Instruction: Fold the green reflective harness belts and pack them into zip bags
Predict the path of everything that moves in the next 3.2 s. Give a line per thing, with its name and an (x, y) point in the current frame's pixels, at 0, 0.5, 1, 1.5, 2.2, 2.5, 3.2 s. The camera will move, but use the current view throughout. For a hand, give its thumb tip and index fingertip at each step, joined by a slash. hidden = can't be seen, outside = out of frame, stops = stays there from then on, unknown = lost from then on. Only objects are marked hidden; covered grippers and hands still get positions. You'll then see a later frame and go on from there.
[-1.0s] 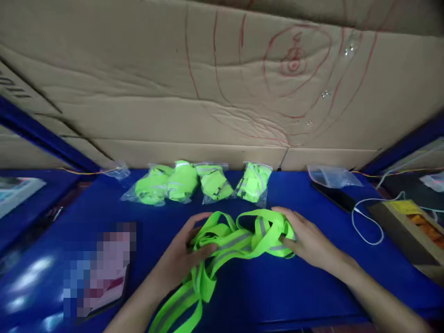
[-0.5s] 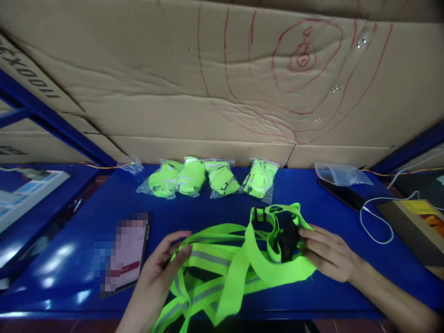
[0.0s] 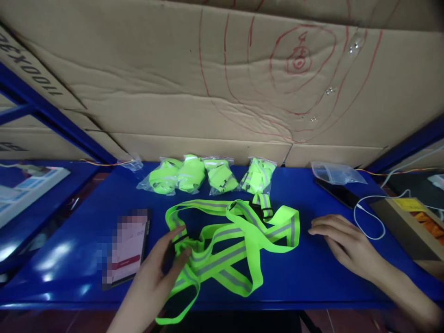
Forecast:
green reflective harness belt with black buckle: (234, 245) (242, 249) (248, 249) (247, 253) (243, 222) (246, 257) (245, 260)
left hand: (191, 251)/(186, 230) (207, 279)/(211, 259) (180, 264)/(180, 254) (199, 265)/(200, 251) (245, 242)/(252, 225) (258, 236)/(267, 217) (248, 238)/(251, 228)
right hand: (322, 233)/(306, 232) (263, 229)/(255, 217) (310, 223)/(309, 217) (301, 250)/(292, 258) (281, 212)/(274, 202) (264, 229)/(258, 218) (257, 240)/(253, 234)

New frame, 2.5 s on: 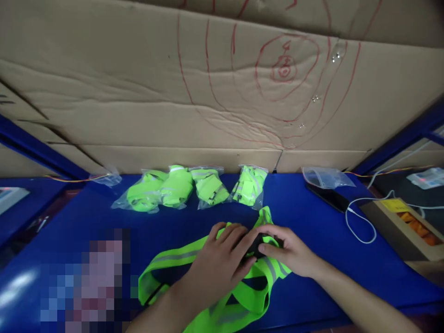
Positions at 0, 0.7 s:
left hand: (253, 254)/(261, 232) (241, 258)/(244, 246)
right hand: (258, 247)/(251, 234) (252, 259)/(247, 253)

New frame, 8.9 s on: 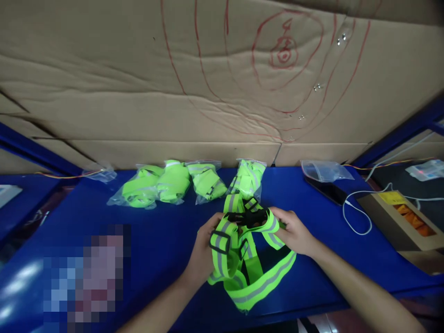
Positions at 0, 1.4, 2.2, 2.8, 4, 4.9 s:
green reflective harness belt with black buckle: (248, 248) (249, 238) (259, 238) (271, 186) (273, 150) (248, 190)
left hand: (236, 225)/(233, 228) (225, 226)/(231, 210) (257, 244)/(244, 195) (270, 159)/(247, 93) unknown
right hand: (265, 226)/(257, 220) (264, 217)/(263, 213) (275, 212)/(274, 197) (311, 132)/(279, 112) (299, 12)/(265, 7) (262, 162)/(236, 141)

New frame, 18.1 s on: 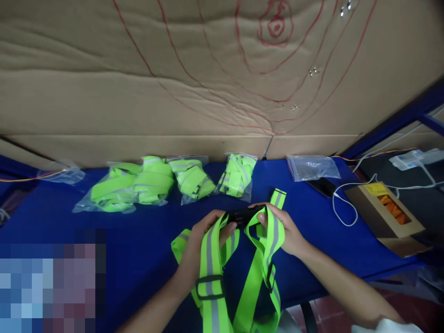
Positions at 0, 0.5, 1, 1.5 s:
green reflective harness belt with black buckle: (232, 268) (232, 269) (240, 321) (217, 297)
left hand: (236, 223)/(231, 226) (238, 226)/(238, 219) (234, 245)/(263, 225) (199, 239)/(195, 155)
right hand: (257, 215)/(248, 210) (252, 228)/(241, 211) (289, 270)/(250, 183) unknown

